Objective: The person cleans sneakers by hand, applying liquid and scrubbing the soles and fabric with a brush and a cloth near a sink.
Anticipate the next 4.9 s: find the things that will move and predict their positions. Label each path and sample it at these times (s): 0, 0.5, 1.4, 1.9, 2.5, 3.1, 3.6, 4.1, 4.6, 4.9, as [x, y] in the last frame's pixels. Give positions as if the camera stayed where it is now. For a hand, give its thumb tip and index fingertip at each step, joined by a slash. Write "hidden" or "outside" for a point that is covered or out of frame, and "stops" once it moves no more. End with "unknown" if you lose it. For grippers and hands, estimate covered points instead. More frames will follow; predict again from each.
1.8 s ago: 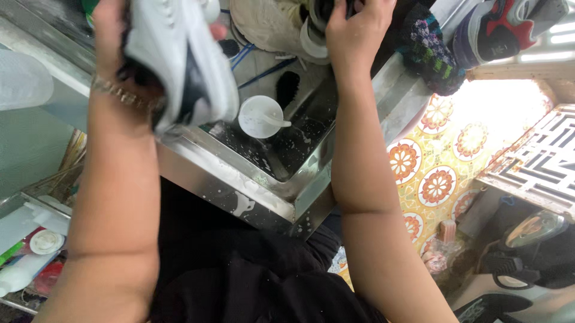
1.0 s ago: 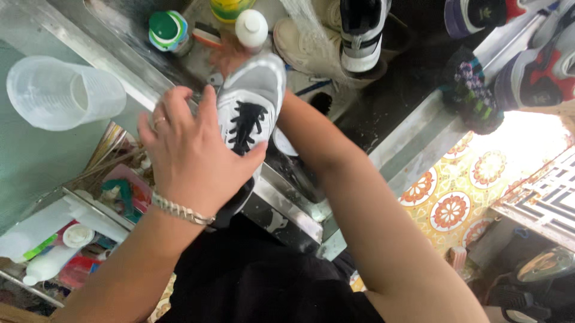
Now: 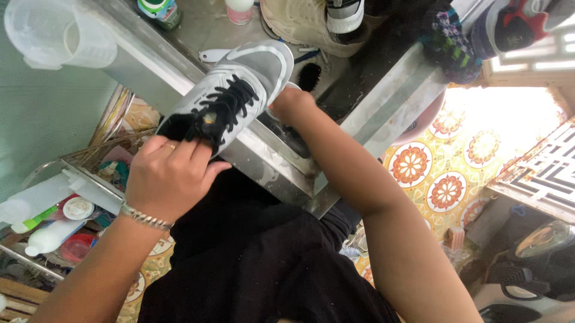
gray and white sneaker with black laces: [232, 99] [265, 153] [294, 181] [300, 177] [305, 168] [310, 169] stops
orange scrub brush: [276, 69] [344, 129] [327, 169] [342, 166] [327, 181] [339, 171] [325, 196] [328, 197] [323, 213] [325, 201]
left hand: [227, 167]/[201, 158] [260, 194]/[251, 144] [296, 208]/[290, 163] [298, 202]/[295, 154] [294, 195]/[289, 152] [300, 199]/[295, 151] [301, 201]/[295, 157] [301, 200]/[296, 154] [304, 200]/[302, 153] [302, 201]/[300, 151]
right hand: [278, 106]/[280, 102] [337, 138]/[346, 108] [330, 172]/[334, 152] [339, 179]/[339, 157] [333, 178]/[331, 170] [332, 181]/[338, 160] [326, 204]/[331, 181] [332, 204]/[333, 182] [327, 215]/[327, 195] [330, 209]/[328, 189]

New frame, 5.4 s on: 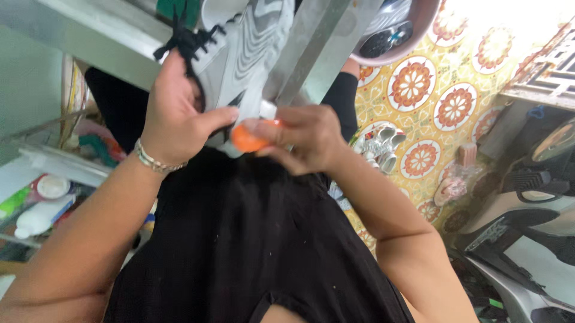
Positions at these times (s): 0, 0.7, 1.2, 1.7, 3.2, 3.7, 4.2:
gray and white sneaker with black laces: [237, 65] [250, 66] [185, 25] [136, 56] [213, 70] stops
orange scrub brush: [254, 135] [287, 102] [326, 0] hidden [252, 88] [277, 60] [291, 40]
left hand: [233, 112]/[212, 46] [252, 109]/[227, 51] [160, 99]/[142, 80] [116, 44]/[92, 66] [240, 35]/[234, 1] [240, 38]/[234, 1] [238, 45]/[232, 25]
right hand: [269, 140]/[257, 117] [284, 124]/[278, 95] [320, 18]/outside [227, 39]/[224, 29] [259, 102]/[258, 79] [273, 68]/[280, 47] [287, 47]/[286, 21]

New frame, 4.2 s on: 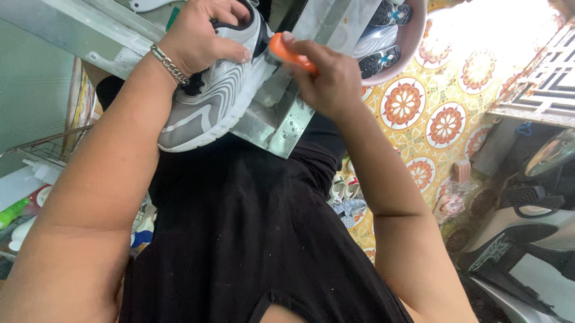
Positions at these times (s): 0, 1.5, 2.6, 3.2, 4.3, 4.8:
gray and white sneaker with black laces: [220, 85] [220, 80] [227, 71] [228, 65] outside outside
orange scrub brush: [291, 54] [269, 82] [227, 127] [228, 124] hidden hidden
left hand: [243, 60]/[237, 42] [240, 56]/[235, 39] [246, 43]/[238, 14] [244, 38]/[240, 7] outside outside
right hand: [288, 60]/[286, 36] [273, 101]/[273, 77] [236, 143]/[233, 121] [233, 140]/[230, 115] outside outside

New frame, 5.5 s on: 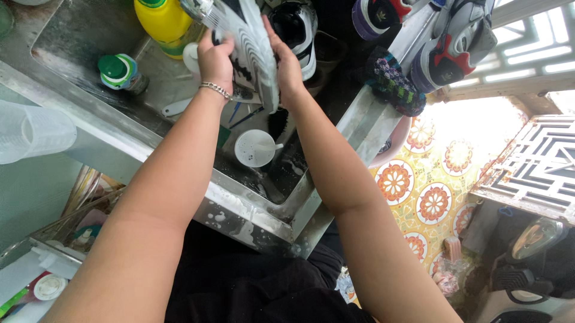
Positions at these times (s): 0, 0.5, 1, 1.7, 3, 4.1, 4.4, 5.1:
gray and white sneaker with black laces: [252, 52] [257, 55] [269, 76] [230, 86] [251, 56] [244, 63] [248, 60] [262, 55]
left hand: [231, 37]/[229, 20] [248, 33]/[238, 27] [243, 78]/[250, 82] [208, 98]/[219, 100] [220, 51]/[231, 47] [222, 46]/[241, 41] [215, 28]/[243, 35] [242, 28]/[238, 56]
right hand: [271, 43]/[262, 16] [273, 58]/[267, 20] [318, 50]/[288, 50] [238, 63]/[241, 64] [257, 38]/[269, 28] [243, 45]/[253, 27] [246, 36]/[244, 41] [255, 34]/[262, 40]

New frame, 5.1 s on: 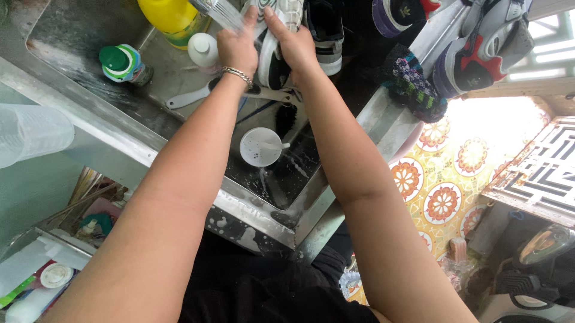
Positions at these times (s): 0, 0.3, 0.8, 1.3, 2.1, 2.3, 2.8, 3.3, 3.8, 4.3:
gray and white sneaker with black laces: [277, 38] [275, 32] [262, 32] [258, 72] [263, 74] [263, 61] [277, 37] [167, 82] [223, 106] [369, 148]
left hand: [256, 7]/[251, 37] [256, 16]/[256, 39] [281, 65]/[258, 64] [228, 57]/[222, 64] [247, 25]/[240, 21] [244, 29]/[238, 16] [244, 55]/[274, 71] [245, 57]/[261, 62] [248, 77]/[223, 61] [332, 170]/[335, 117]
right hand: [271, 14]/[277, 21] [268, 31]/[294, 23] [275, 34]/[270, 21] [254, 68]/[255, 59] [246, 74]/[249, 73] [250, 68]/[256, 59] [264, 28]/[287, 10] [214, 139]/[219, 113] [334, 273]/[352, 193] [432, 220]/[420, 199]

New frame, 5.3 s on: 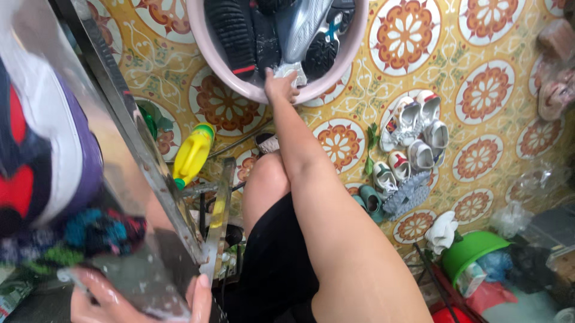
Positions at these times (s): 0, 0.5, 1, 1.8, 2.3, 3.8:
gray and white sneaker with black laces: [289, 75] [272, 83] [279, 89] [279, 89] hidden hidden
gray and white sneaker with black heel: outside outside outside outside outside [15, 239]
right hand: [263, 66]/[301, 65] [252, 86]/[278, 63] [269, 92]/[281, 73] [226, 217]/[226, 191] [118, 265]/[91, 263] [33, 252]/[83, 195]

